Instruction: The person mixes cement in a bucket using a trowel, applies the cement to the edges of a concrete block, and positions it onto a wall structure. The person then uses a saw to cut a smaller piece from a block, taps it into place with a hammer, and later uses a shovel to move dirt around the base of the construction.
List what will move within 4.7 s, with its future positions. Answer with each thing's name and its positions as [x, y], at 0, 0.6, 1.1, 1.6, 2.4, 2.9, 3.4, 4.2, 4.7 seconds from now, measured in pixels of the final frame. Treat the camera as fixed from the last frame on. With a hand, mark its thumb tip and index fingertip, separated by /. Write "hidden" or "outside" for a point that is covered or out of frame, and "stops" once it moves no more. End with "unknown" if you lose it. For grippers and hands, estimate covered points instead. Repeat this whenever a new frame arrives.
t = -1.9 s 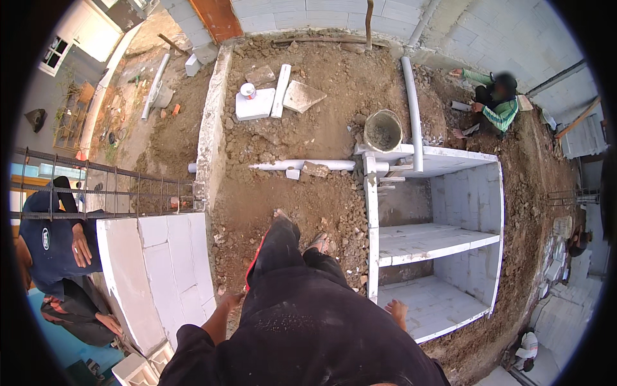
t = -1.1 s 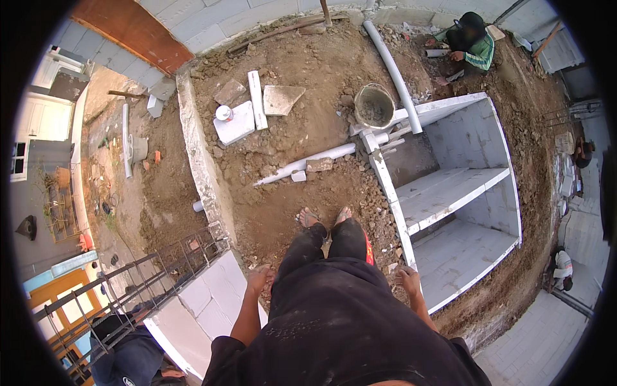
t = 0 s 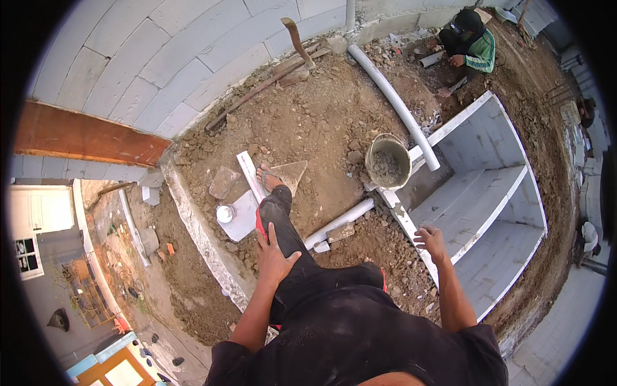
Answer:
wooden-handled hoe: [299, 48] [299, 48] [293, 52] [275, 47] [269, 53] [192, 139] [187, 133] [200, 119] [214, 207]
left hand: [298, 254]/[268, 226] [245, 67]/[243, 68] [290, 57]/[285, 64] [241, 39]/[240, 44] [168, 22]/[184, 26] [195, 26]/[202, 38] [223, 27]/[235, 45] [284, 71]/[278, 93] [280, 156]/[290, 167]
right hand: [420, 229]/[418, 225] [324, 298]/[319, 301] [286, 148]/[291, 153] [293, 186]/[291, 188] [293, 49]/[284, 52] [203, 170]/[199, 167] [185, 166]/[181, 162] [176, 142]/[175, 139] [198, 232]/[197, 228]

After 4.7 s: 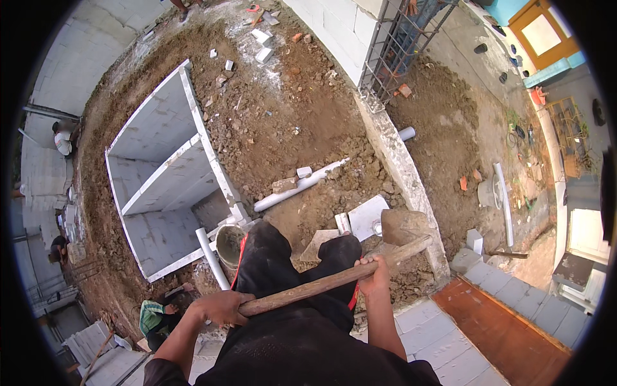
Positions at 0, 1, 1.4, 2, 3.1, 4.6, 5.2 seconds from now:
wooden-handled hoe: [347, 276] [286, 53] [301, 62] [311, 99] [291, 107] [297, 102] [299, 101]
left hand: [246, 325]/[250, 311] [291, 97]/[290, 98] [303, 96]/[303, 97] [305, 171]/[305, 169] [291, 174]/[290, 175] [294, 179]/[292, 179] [288, 180]/[290, 180]
right hand: [374, 254]/[374, 259] [281, 41]/[290, 39] [297, 43]/[308, 39] [307, 103]/[315, 99] [290, 111]/[298, 108] [291, 105]/[299, 102] [290, 105]/[295, 103]

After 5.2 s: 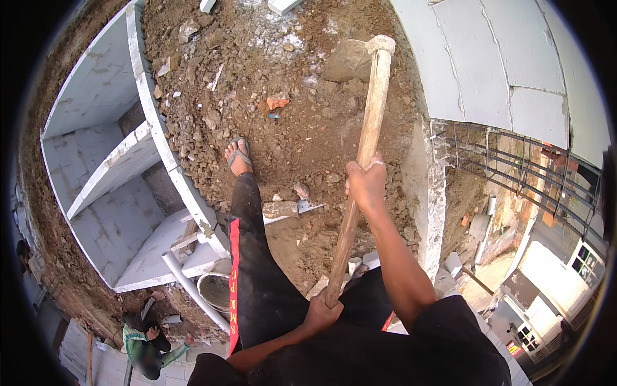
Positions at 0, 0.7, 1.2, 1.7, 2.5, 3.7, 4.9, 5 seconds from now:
wooden-handled hoe: [367, 145] [381, 129] [343, 112] [316, 103] [325, 159] [370, 135] [350, 108] [326, 142]
left hand: [337, 295]/[335, 285] [333, 278]/[330, 272] [329, 260]/[325, 253] [330, 238]/[328, 242] [339, 293]/[334, 298] [351, 268]/[348, 276] [333, 230]/[329, 235] [327, 270]/[324, 276]
right hand: [352, 153]/[360, 148] [363, 134]/[371, 130] [328, 127]/[336, 122] [307, 108]/[318, 103] [321, 178]/[329, 169] [360, 139]/[369, 136] [340, 97]/[349, 97] [319, 148]/[328, 144]

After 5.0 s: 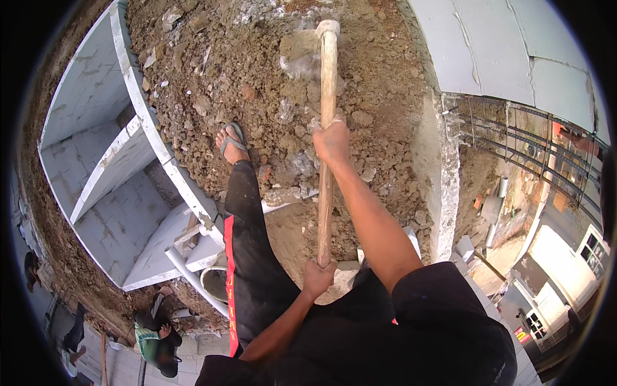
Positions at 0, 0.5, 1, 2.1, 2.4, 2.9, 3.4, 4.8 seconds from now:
wooden-handled hoe: [328, 121] [368, 71] [350, 86] [337, 160] [351, 223] [348, 214] [343, 142] [364, 110]
left hand: [334, 263]/[331, 270] [335, 210]/[330, 213] [332, 259]/[328, 260] [351, 283]/[349, 290] [361, 331]/[357, 336] [353, 319]/[349, 325] [347, 286]/[341, 292] [449, 207]/[449, 222]
right hand: [320, 128]/[330, 123] [352, 52]/[362, 52] [324, 101]/[332, 90] [327, 148]/[333, 145] [342, 212]/[349, 207] [341, 203]/[344, 201] [330, 112]/[344, 111] [353, 107]/[358, 111]

